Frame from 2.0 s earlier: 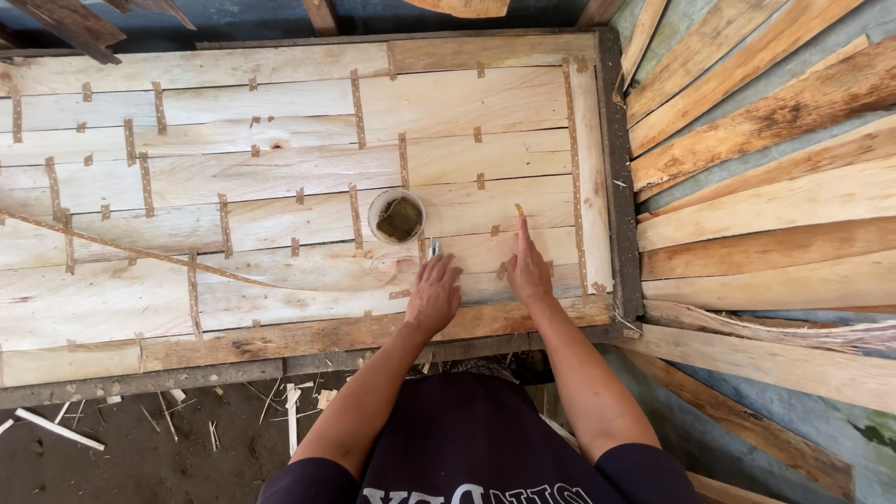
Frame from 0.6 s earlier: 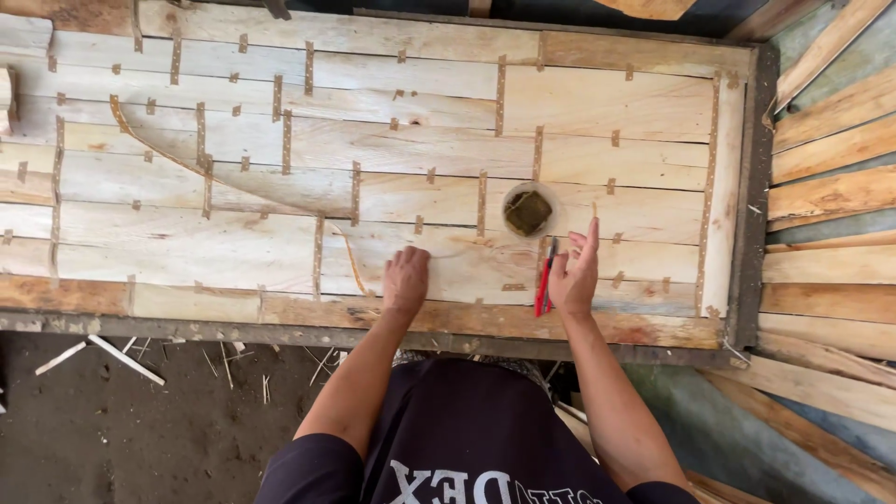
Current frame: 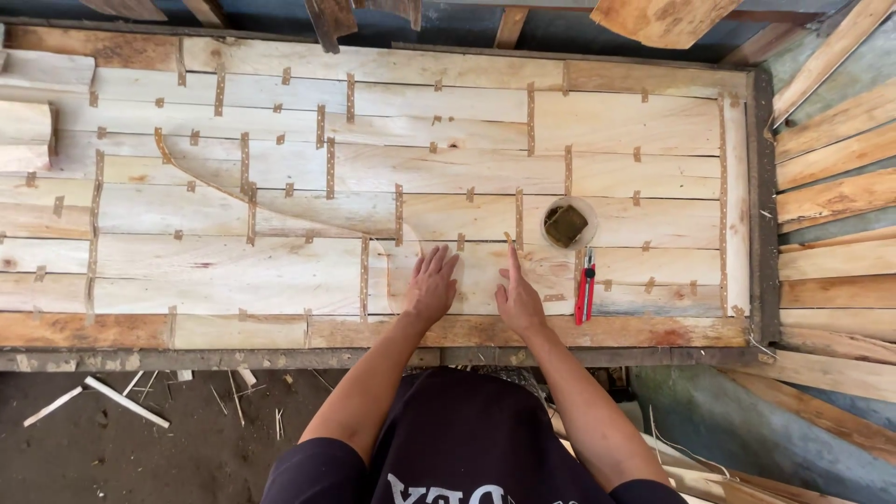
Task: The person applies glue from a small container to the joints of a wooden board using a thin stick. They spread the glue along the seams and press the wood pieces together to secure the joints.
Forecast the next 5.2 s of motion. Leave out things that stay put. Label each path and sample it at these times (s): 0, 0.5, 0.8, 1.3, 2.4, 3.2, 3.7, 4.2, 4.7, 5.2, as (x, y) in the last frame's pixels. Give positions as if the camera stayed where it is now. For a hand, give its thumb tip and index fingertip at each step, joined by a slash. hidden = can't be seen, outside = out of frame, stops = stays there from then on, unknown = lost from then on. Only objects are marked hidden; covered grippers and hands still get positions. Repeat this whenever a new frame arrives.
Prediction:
small piece of brown paper tape: (508, 238) (499, 209) (496, 173) (491, 158) (486, 163) stops
left hand: (453, 281)/(453, 252) (457, 240)/(454, 209) (464, 211)/(461, 180) (475, 191)/(466, 160) (480, 179)/(469, 150) (482, 178)/(472, 156) stops
right hand: (499, 286)/(516, 243) (496, 256)/(509, 213) (492, 218)/(504, 177) (490, 197)/(501, 160) (492, 171)/(496, 160) (486, 147)/(490, 152) (487, 151)/(491, 154) (485, 152)/(487, 153) (482, 155)/(487, 152) (483, 153)/(492, 117)

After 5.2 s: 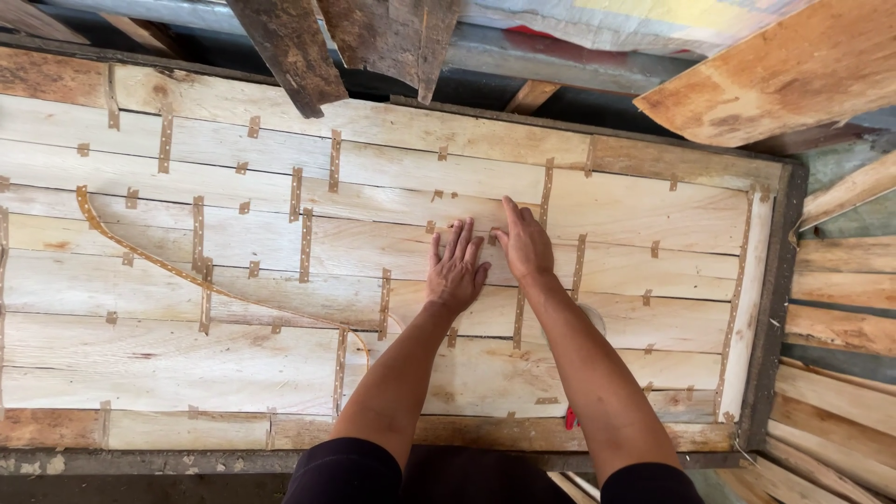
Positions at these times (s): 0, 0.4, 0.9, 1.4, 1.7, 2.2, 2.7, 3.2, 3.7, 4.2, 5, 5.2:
left hand: (488, 263)/(479, 236) (487, 258)/(479, 236) (488, 246)/(485, 236) (491, 245)/(482, 238) (499, 246)/(486, 244) (490, 245)/(488, 239) (489, 239)/(481, 239) (499, 238)/(484, 239) (494, 237)/(483, 240) (491, 239)/(482, 240) (476, 242)/(471, 240) (470, 242)/(467, 241)
right hand: (494, 233)/(509, 195) (502, 220)/(511, 218) (499, 226)/(511, 223) (489, 225)/(510, 225) (492, 223)/(509, 225) stops

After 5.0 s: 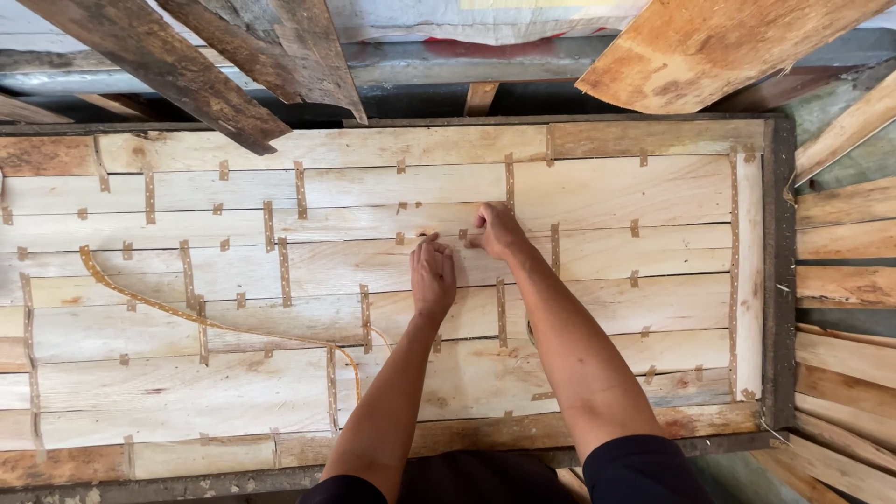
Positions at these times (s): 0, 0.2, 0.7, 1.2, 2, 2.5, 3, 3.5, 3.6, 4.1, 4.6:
small clear plastic cup with dark sponge: (531, 330) (531, 330) (531, 330) (531, 330) (531, 330) (531, 330) (531, 330) (555, 338) (559, 336) (501, 323) (453, 318)
tiny scrap of brown paper tape: hidden hidden hidden (437, 268) (455, 336) (503, 327) (546, 328) (571, 334) (589, 338) (596, 339) (571, 337)
left hand: (447, 251)/(443, 249) (441, 251)/(440, 250) (423, 251)/(435, 252) (414, 273)/(432, 270) (422, 327)/(426, 322) (453, 334)/(448, 334) (489, 355)/(484, 352) (530, 347)/(518, 328) (526, 342)/(520, 329) (481, 339)/(473, 329) (511, 354)/(507, 339)
right hand: (461, 245)/(481, 226) (456, 236)/(479, 227) (455, 229)/(480, 228) (452, 265)/(447, 264) (455, 340)/(460, 336) (498, 332)/(500, 328) (547, 330)/(551, 328) (574, 335)/(578, 333) (588, 337)/(589, 335) (590, 351)/(596, 340) (573, 349)/(573, 337)

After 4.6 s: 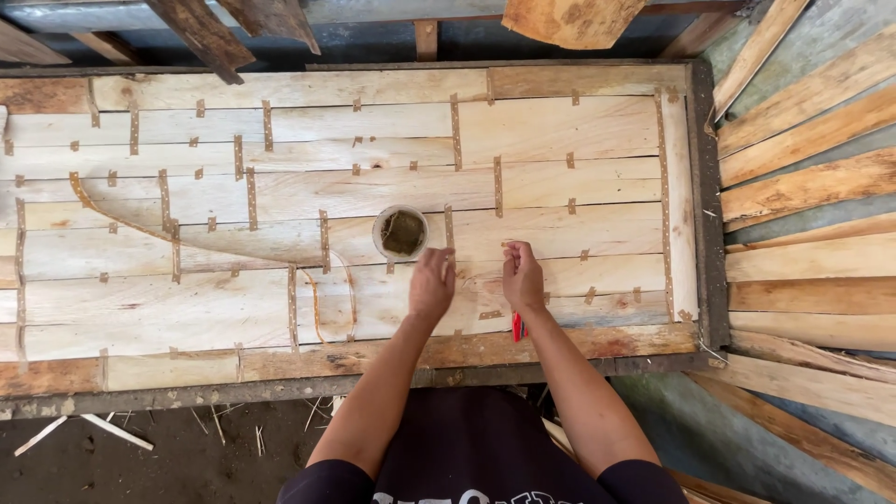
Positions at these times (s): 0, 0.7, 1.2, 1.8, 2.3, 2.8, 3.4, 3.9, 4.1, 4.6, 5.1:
tiny scrap of brown paper tape: (507, 245) (552, 222) (488, 259) (476, 261) hidden hidden hidden hidden hidden hidden hidden
left hand: (451, 262)/(450, 251) (465, 282)/(471, 257) (464, 279)/(470, 259) (463, 279)/(469, 258) (463, 279)/(469, 258) (462, 279)/(467, 257) (463, 277)/(466, 256) (466, 277)/(465, 260) (465, 276)/(464, 259) (466, 279)/(466, 262) (462, 285)/(468, 264)
right hand: (508, 255)/(509, 245) (540, 238)/(546, 220) (486, 257)/(490, 257) (478, 258)/(482, 256) (477, 257)/(480, 255) (477, 257)/(495, 240) (470, 256)/(495, 250) stops

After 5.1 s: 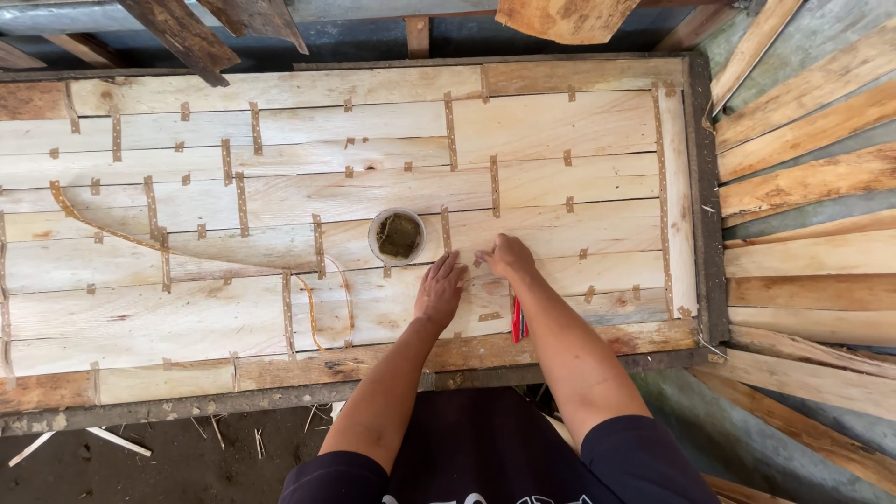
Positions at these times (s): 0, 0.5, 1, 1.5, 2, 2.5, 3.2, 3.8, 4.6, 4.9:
small clear plastic cup with dark sponge: (398, 235) (398, 235) (398, 235) (400, 237) (351, 221) stops
red utility knife: (518, 319) (518, 319) (518, 319) (518, 319) (518, 319) (518, 319) (518, 319) (512, 289) (410, 231) (410, 231)
left hand: (459, 288)/(465, 267) (456, 297)/(466, 270) (449, 303)/(455, 283) (396, 258)/(397, 272) (368, 248)/(366, 264) (388, 275)/(376, 275) (462, 289)/(474, 260) (470, 293)/(474, 261) (477, 292)/(476, 258) (465, 292)/(473, 260)
right hand: (473, 258)/(498, 252) (472, 263)/(498, 250) (470, 263)/(497, 252) (475, 264)/(498, 258) (476, 264)/(496, 259) (481, 284)/(494, 285) (486, 312)/(492, 303) (507, 297)/(525, 285) (456, 205)/(474, 180) (460, 215)/(490, 173)

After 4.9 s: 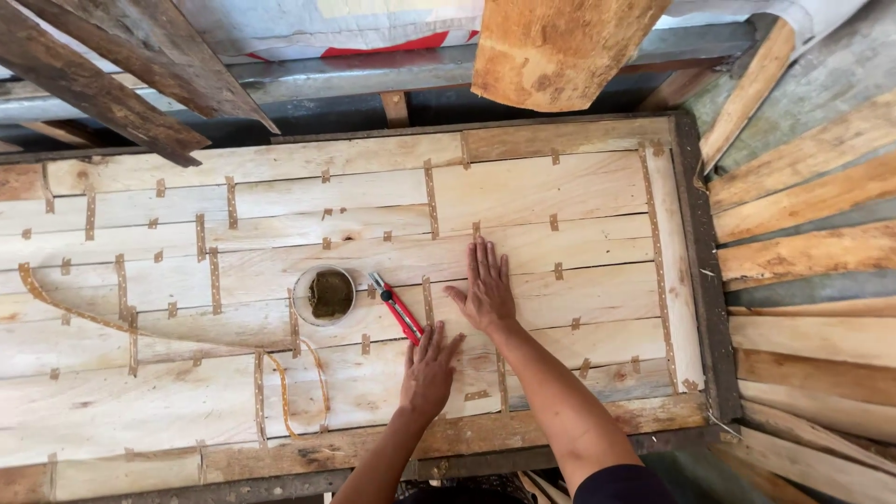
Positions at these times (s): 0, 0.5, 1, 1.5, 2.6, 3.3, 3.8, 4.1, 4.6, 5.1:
left hand: (452, 367)/(459, 333) (460, 260)/(461, 233) (474, 262)/(467, 231) (477, 262)/(469, 231) (502, 267)/(481, 229) (503, 267)/(482, 228) (503, 267)/(481, 228) (505, 266)/(483, 226) (499, 268)/(478, 228) (464, 226)/(430, 191)
right hand: (444, 287)/(474, 243) (453, 286)/(471, 245) (478, 273)/(485, 239) (521, 264)/(554, 229) (525, 265)/(555, 228) (524, 265)/(555, 228) (524, 265)/(555, 227) (527, 262)/(558, 225) (513, 245)/(541, 205) (516, 244)/(541, 204)

